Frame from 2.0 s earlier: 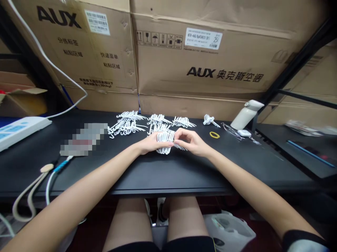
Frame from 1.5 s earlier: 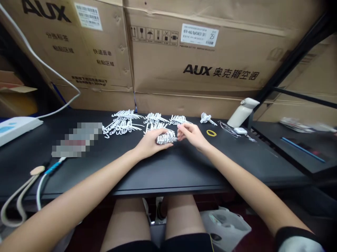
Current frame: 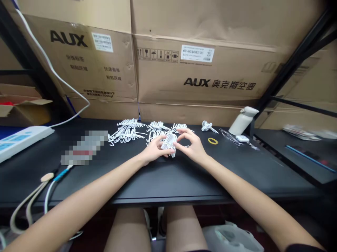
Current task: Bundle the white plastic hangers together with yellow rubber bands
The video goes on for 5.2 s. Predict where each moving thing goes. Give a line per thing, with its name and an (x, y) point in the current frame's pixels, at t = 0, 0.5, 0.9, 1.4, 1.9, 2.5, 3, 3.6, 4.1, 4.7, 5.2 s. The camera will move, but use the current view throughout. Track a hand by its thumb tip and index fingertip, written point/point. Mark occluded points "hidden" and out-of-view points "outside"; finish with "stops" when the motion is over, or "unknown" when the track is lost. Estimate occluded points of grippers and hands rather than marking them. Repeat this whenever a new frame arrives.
banded bundle of white plastic hangers: (169, 144) (170, 147) (172, 147) (168, 143) (167, 147) (184, 133) (181, 138) (174, 141) (174, 148) stops
left hand: (175, 152)/(171, 139) (175, 153)/(175, 146) (175, 153)/(172, 144) (166, 137)/(166, 137) (167, 138)/(169, 139) (169, 137)/(170, 141) (172, 145)/(171, 141) (176, 132)/(176, 130) (180, 142)/(181, 140) (180, 141)/(181, 138) (176, 131)/(182, 137)
right hand: (175, 144)/(177, 143) (173, 146)/(174, 146) (173, 144)/(178, 142) (176, 140)/(177, 139) (170, 150)/(169, 146) (183, 138)/(180, 137) (177, 142)/(181, 144) (172, 145)/(168, 151) (181, 135)/(182, 137) (182, 138)/(183, 138) (177, 152)/(182, 136)

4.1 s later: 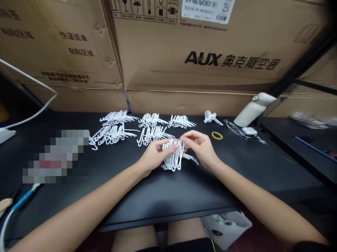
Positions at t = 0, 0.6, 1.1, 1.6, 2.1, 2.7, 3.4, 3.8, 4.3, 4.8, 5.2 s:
banded bundle of white plastic hangers: (173, 155) (173, 157) (176, 162) (178, 167) (176, 165) (175, 164) (175, 163) (177, 168) (177, 169) (180, 172) (180, 174)
left hand: (180, 147)/(182, 140) (181, 147)/(182, 141) (177, 142)/(185, 142) (175, 139)/(192, 144) (174, 139)/(187, 141) (176, 140)/(184, 139) (172, 135)/(188, 138) (174, 139)/(189, 142) (177, 142)/(191, 145) (180, 157)/(194, 148) (179, 154)/(201, 159)
right hand: (182, 138)/(182, 138) (183, 143)/(185, 141) (179, 167)/(185, 145) (192, 182)/(182, 163) (177, 170)/(175, 167) (177, 168)/(177, 167) (170, 188)/(172, 148) (167, 193)/(168, 149) (169, 192)/(171, 150) (173, 194)/(179, 156) (172, 201)/(184, 156)

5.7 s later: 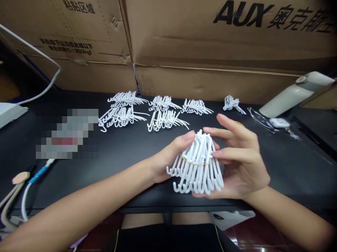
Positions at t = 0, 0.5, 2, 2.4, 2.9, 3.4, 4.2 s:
left hand: (195, 131)/(226, 150) (195, 136)/(226, 152) (193, 130)/(224, 146) (191, 128)/(222, 150) (192, 128)/(224, 148) (190, 128)/(223, 143) (191, 126)/(221, 144)
right hand: (190, 194)/(212, 162) (192, 191)/(209, 166) (193, 185)/(209, 170) (193, 187)/(210, 169) (189, 190)/(210, 159) (189, 190)/(209, 162) (189, 189)/(211, 159)

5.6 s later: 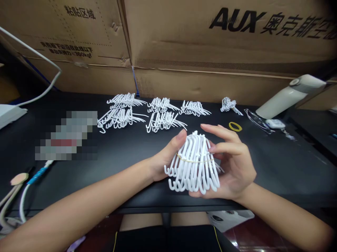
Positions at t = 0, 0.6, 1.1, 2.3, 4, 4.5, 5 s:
banded bundle of white plastic hangers: (194, 162) (192, 162) (192, 162) (193, 162) (188, 167) (189, 167) (188, 161)
left hand: (185, 129)/(217, 144) (176, 128)/(216, 146) (181, 123)/(219, 142) (179, 125)/(221, 147) unknown
right hand: (185, 195)/(209, 155) (182, 196)/(212, 150) (185, 194)/(212, 159) (186, 199)/(211, 157) (219, 132)/(207, 146) (218, 134)/(208, 153) (215, 147)/(205, 142)

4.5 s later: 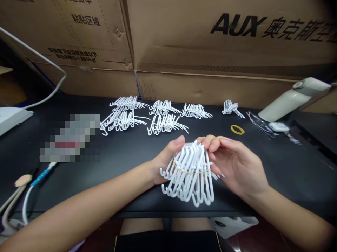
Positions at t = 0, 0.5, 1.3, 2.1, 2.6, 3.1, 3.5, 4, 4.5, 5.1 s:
banded bundle of white plastic hangers: hidden hidden (274, 90) (244, 105) (241, 113) (250, 112) stops
bunch of yellow rubber bands: (237, 130) (237, 130) (237, 130) (237, 130) (237, 130) (252, 129) (243, 134) (286, 157) stops
right hand: (219, 138)/(210, 157) (217, 151)/(206, 146) (237, 92)/(242, 89) (228, 111)/(243, 101) (229, 120)/(240, 108) (233, 128)/(232, 123) (233, 132)/(230, 126) (201, 124)/(200, 120) (178, 125)/(177, 127) (185, 129)/(186, 132)

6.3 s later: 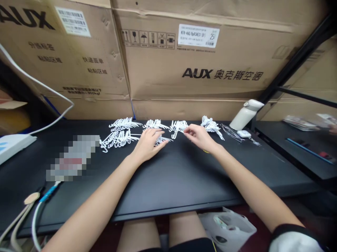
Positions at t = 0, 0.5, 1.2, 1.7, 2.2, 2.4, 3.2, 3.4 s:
white plastic hanger: (176, 132) (158, 127) (161, 135) (165, 140) stops
white plastic hanger: hidden hidden (174, 140) (174, 138) (169, 140) (167, 141) stops
left hand: (166, 141)/(166, 134) (161, 128)/(157, 126) (166, 134)/(162, 133) (169, 139)/(165, 138) (170, 137)/(165, 136) stops
right hand: (185, 134)/(185, 136) (174, 140)/(171, 140) (184, 141)/(181, 141) (182, 140)/(182, 139) (179, 144)/(178, 141) (178, 143)/(177, 140) (175, 146)/(175, 145) (174, 147)/(174, 146)

